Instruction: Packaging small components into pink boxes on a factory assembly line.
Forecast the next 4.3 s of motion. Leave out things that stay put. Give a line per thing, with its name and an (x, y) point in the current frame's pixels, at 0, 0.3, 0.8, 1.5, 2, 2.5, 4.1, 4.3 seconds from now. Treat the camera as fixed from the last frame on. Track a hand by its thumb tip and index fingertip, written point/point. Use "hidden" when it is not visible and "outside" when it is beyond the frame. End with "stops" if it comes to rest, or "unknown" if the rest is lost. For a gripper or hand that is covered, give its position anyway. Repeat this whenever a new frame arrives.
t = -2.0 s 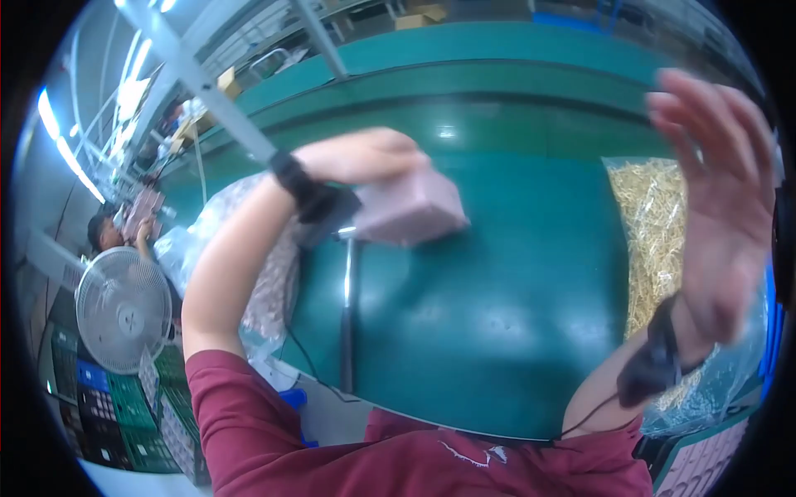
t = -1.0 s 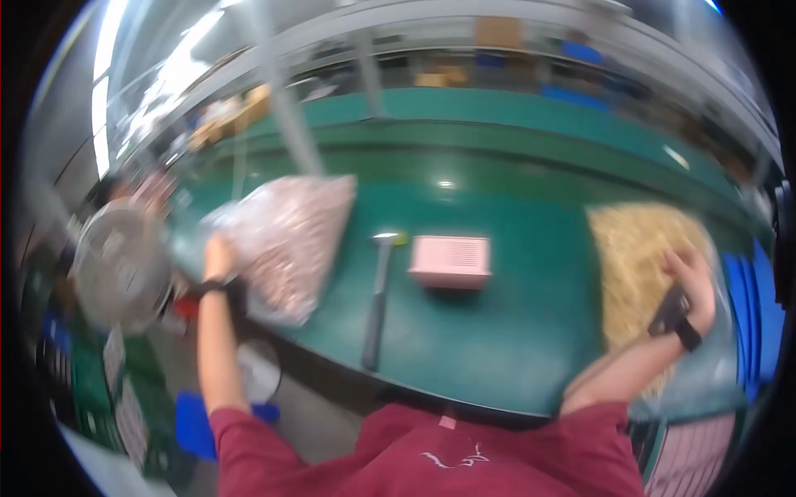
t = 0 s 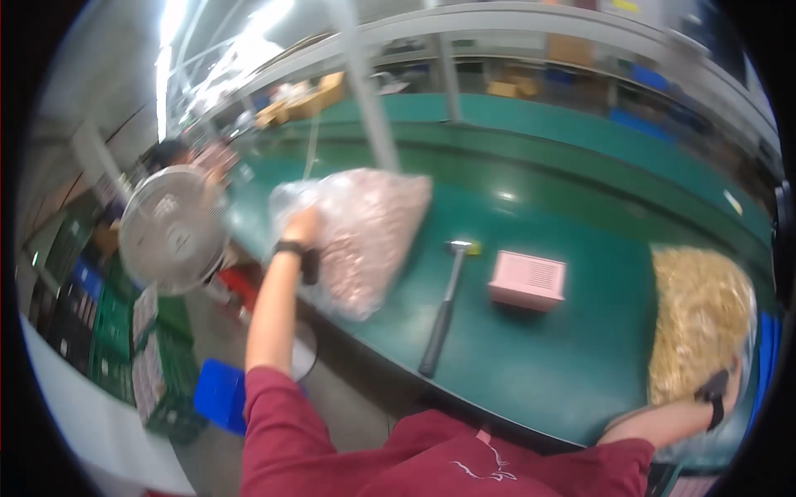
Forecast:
left hand: (314, 223)/(314, 225) (314, 206)/(307, 199) (410, 230)/(425, 229) (494, 256)/(500, 257) stops
right hand: (723, 373)/(732, 359) (738, 367)/(731, 377) (732, 347)/(729, 356) (689, 401)/(698, 399) (697, 412)/(708, 406) (698, 415)/(709, 406) (676, 433)/(685, 421) (671, 440)/(682, 425)

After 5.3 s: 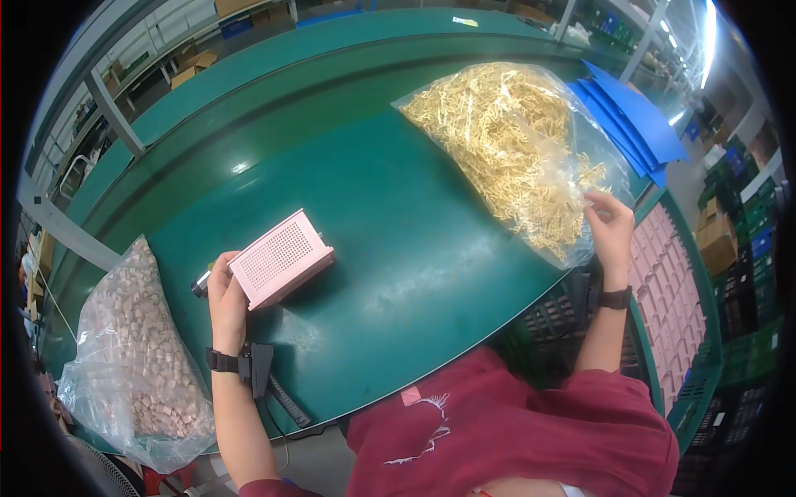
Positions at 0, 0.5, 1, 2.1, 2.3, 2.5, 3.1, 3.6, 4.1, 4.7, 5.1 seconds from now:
pink perforated box: (281, 258) (280, 261) (279, 263) (278, 263) (279, 263) (282, 260) (288, 262) (310, 242) (307, 250) (282, 267) (305, 242)
gold "Blessed" lettering: hidden hidden hidden hidden hidden (572, 212) (603, 176) (321, 242) (278, 258) (278, 265) (303, 240)
right hand: (588, 205)/(587, 198) (595, 198)/(592, 199) (591, 199)/(594, 186) (575, 212)/(580, 187) (571, 218)/(570, 202) (570, 217)/(565, 207) (606, 193)/(607, 182) (359, 238)/(337, 239) (302, 251)/(285, 256) (318, 260)/(302, 254) (316, 228)/(310, 190)

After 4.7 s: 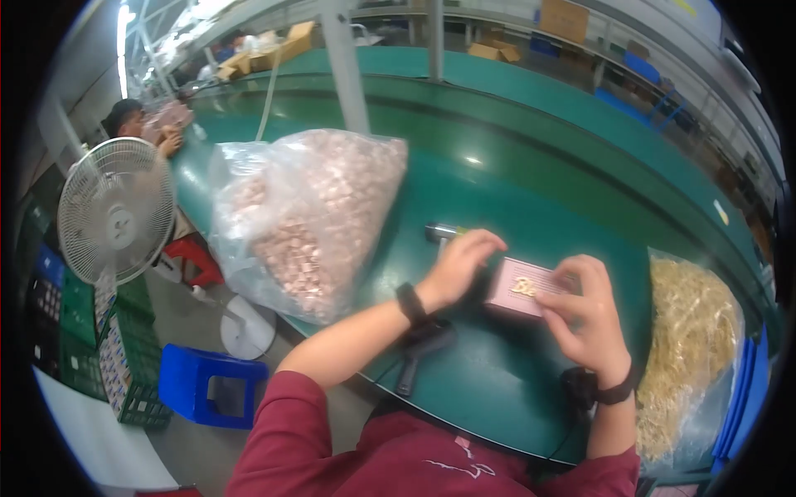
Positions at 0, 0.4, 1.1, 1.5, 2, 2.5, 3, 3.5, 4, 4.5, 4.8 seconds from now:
pink perforated box: (525, 291) (547, 290) (527, 286) (531, 290) (531, 290) (529, 288) (530, 290) (527, 288) (525, 288) (540, 275) (541, 281)
gold "Blessed" lettering: (532, 291) (547, 287) (532, 306) (535, 312) (538, 315) (528, 311) (529, 303) (523, 303) (519, 305) (531, 286) (534, 293)
left hand: (491, 246)/(505, 241) (540, 292)/(521, 251) (522, 303)/(514, 229) (521, 312)/(517, 234) (520, 313)/(516, 231) (513, 309)/(505, 224) (514, 298)/(496, 226) (517, 310)/(498, 232) (521, 313)/(493, 229) (516, 270)/(486, 218) (492, 313)/(495, 218)
right hand: (558, 317)/(556, 303) (567, 293)/(578, 260) (551, 308)/(565, 249) (553, 312)/(573, 252) (543, 320)/(572, 251) (534, 315)/(571, 251) (538, 307)/(568, 252) (540, 307)/(567, 252) (533, 313)/(561, 254) (543, 297)/(585, 247) (548, 303)/(586, 248)

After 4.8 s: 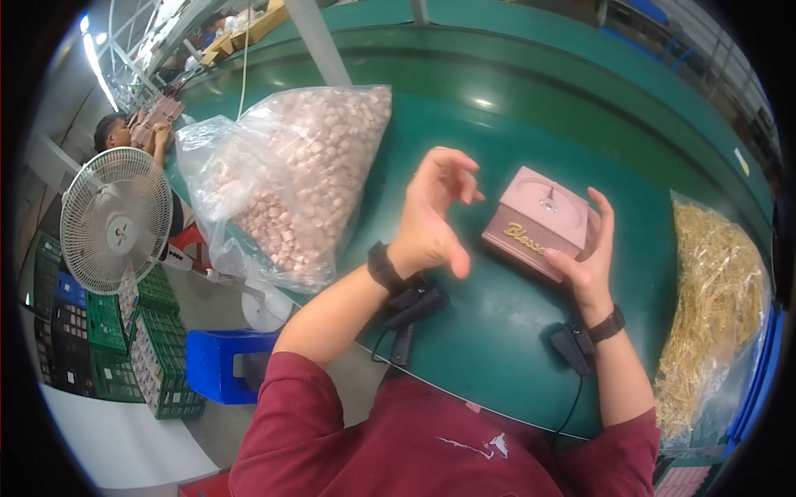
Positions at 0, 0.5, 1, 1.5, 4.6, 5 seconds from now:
pink perforated box: (539, 227) (535, 225) (526, 246) (529, 241) stops
gold "Blessed" lettering: (531, 241) (527, 241) (525, 265) (533, 254) (529, 246) (528, 245)
left hand: (468, 274)/(469, 157) (484, 278)/(475, 176) (500, 258)/(494, 185) (515, 249)/(495, 176) unknown
right hand: (546, 253)/(588, 187) (545, 253)/(586, 186) (548, 267)/(571, 196) (553, 260)/(562, 194) (558, 258)/(562, 199) unknown

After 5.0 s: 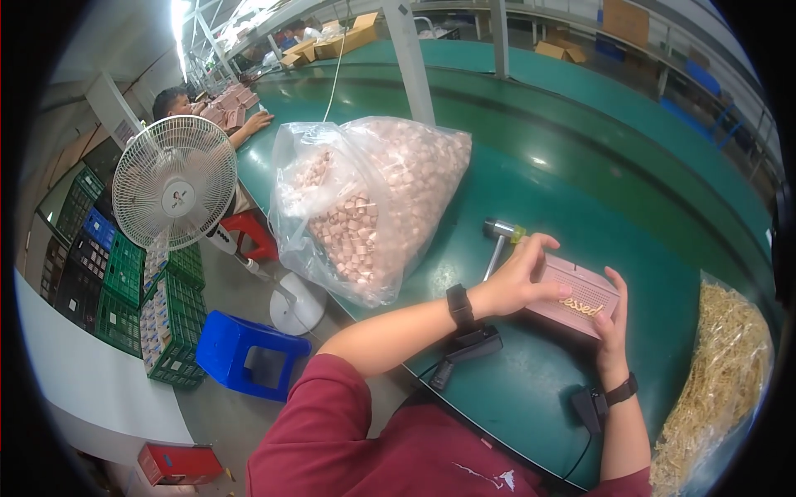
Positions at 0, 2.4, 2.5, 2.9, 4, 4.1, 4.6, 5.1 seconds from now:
pink perforated box: (572, 296) (573, 298) (572, 298) (573, 295) (574, 277) (566, 282) (565, 293) (560, 293)
gold "Blessed" lettering: (573, 303) (575, 305) (575, 305) (576, 303) (559, 263) (546, 273) (537, 279) (536, 278)
left hand: (561, 296)/(554, 245) (560, 295)/(555, 245) (560, 296)/(555, 246) (559, 292)/(555, 244) (549, 255)/(559, 249) (547, 259)/(557, 250) (545, 282)/(552, 242) (550, 276)/(548, 235)

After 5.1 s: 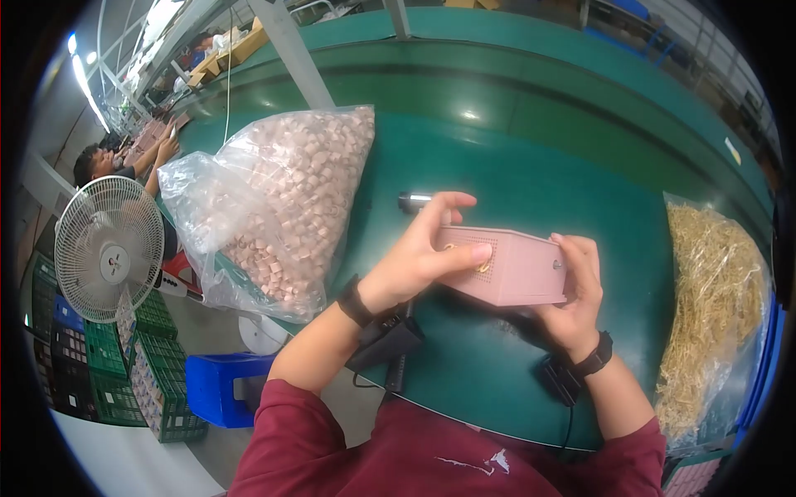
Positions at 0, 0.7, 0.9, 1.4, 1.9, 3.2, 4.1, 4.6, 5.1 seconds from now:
pink perforated box: (504, 267) (533, 261) (532, 260) (530, 262) (529, 265) (531, 265) (528, 264) stops
small pink knob: hidden hidden hidden (462, 202) (473, 212) (481, 220) stops
left hand: (484, 254)/(476, 202) (505, 234)/(490, 218) (498, 227)/(484, 209) (470, 206)/(466, 192) (483, 217)/(475, 212) (489, 226)/(482, 216) stops
right hand: (522, 301)/(553, 237) (553, 280)/(576, 238) (553, 278)/(576, 238) (550, 281)/(569, 244) (550, 289)/(569, 251) (550, 288)/(570, 250) (555, 283)/(574, 242) (549, 287)/(565, 246) (550, 287)/(562, 247)

